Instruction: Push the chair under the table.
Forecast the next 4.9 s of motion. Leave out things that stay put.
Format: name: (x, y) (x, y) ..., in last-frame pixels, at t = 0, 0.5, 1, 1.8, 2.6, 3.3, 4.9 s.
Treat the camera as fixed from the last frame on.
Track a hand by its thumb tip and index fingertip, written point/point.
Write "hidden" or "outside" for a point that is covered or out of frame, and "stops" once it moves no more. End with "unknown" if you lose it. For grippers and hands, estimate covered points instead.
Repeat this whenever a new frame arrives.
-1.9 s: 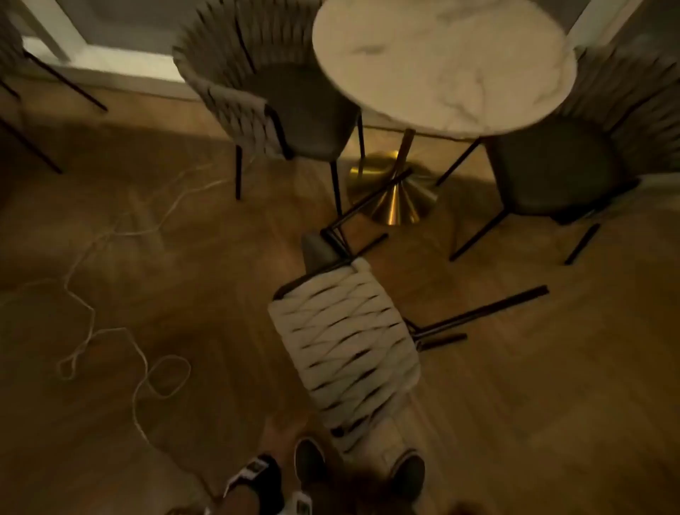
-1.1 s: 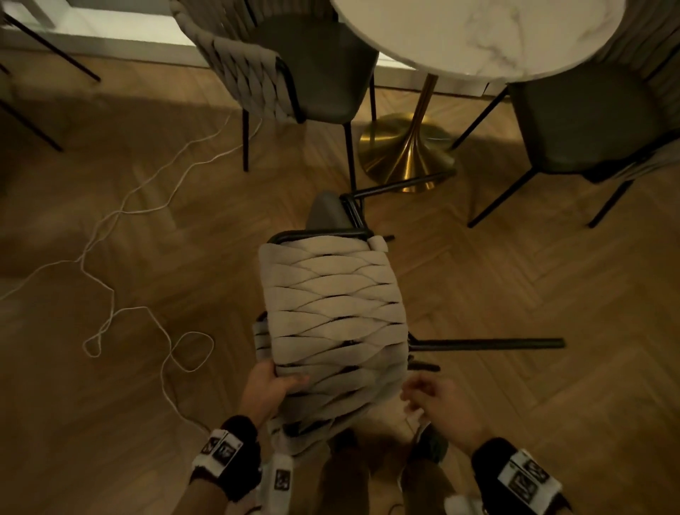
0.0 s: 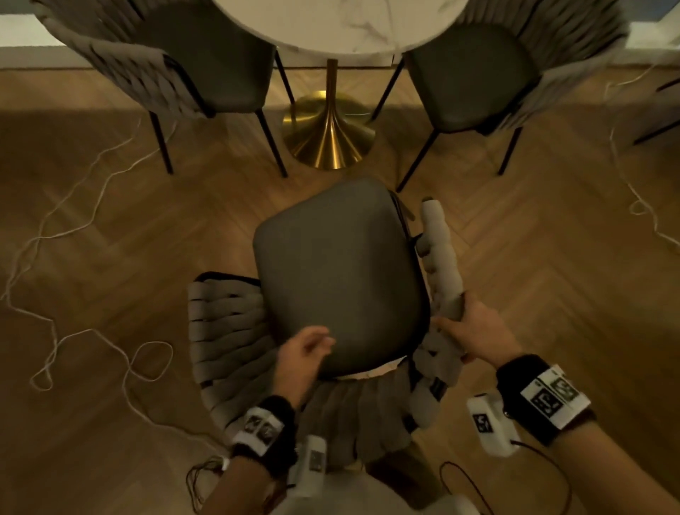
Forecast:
gray woven chair: (331, 313) (385, 311) (354, 316) (345, 319) (342, 284) (347, 195) (334, 158)
left hand: (328, 344)/(332, 337) (294, 375)/(285, 372) (255, 358)/(248, 351) (267, 403)/(259, 403) (272, 361)/(269, 355) (284, 238)/(277, 245) (270, 178)/(263, 184)
right hand: (431, 317)/(451, 304) (513, 306)/(530, 299) (477, 337)/(489, 331) (447, 400)/(446, 402) (422, 364)/(425, 367) (416, 243)/(417, 253) (398, 187)/(397, 194)

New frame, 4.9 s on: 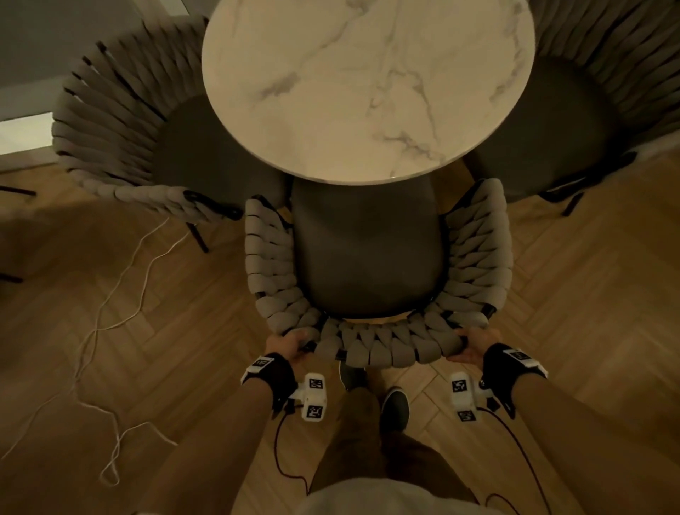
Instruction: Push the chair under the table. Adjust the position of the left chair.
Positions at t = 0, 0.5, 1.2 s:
left hand: (306, 333)/(299, 333) (292, 376)/(287, 366) unknown
right hand: (457, 332)/(455, 331) (447, 349)/(440, 364) unknown

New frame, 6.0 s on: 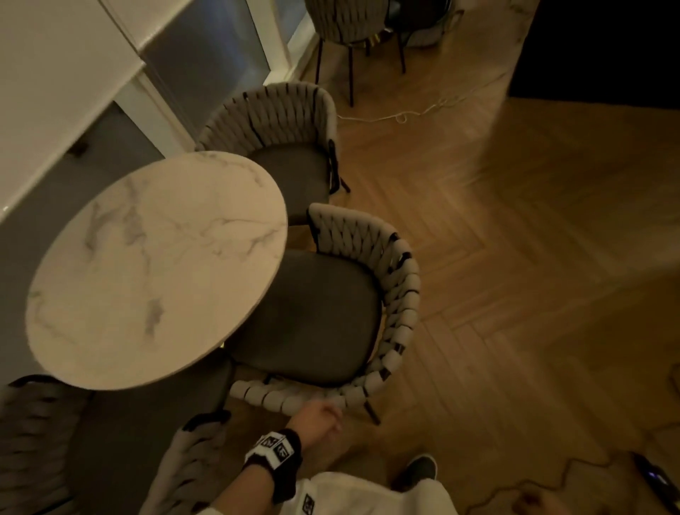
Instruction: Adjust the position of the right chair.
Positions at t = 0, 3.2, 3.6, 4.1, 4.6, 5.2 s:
gray woven chair: (278, 154) (281, 139) (284, 141) (267, 146) (262, 149) (257, 143)

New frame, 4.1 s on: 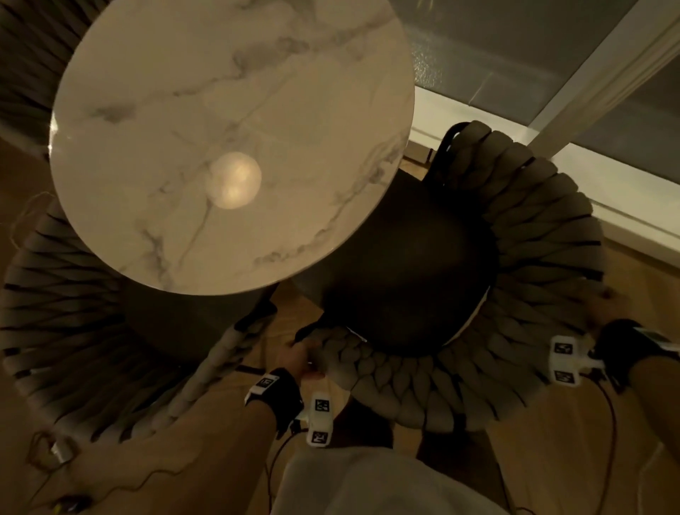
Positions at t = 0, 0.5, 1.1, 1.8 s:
gray woven chair: (446, 276) (439, 266) (451, 258) (445, 253)
left hand: (321, 341)/(317, 342) (321, 332)/(320, 334) (324, 322)/(322, 326) (312, 322)/(315, 329)
right hand: (572, 287)/(581, 290) (558, 258)/(574, 264) (565, 240)/(576, 249) (525, 353)/(521, 346)

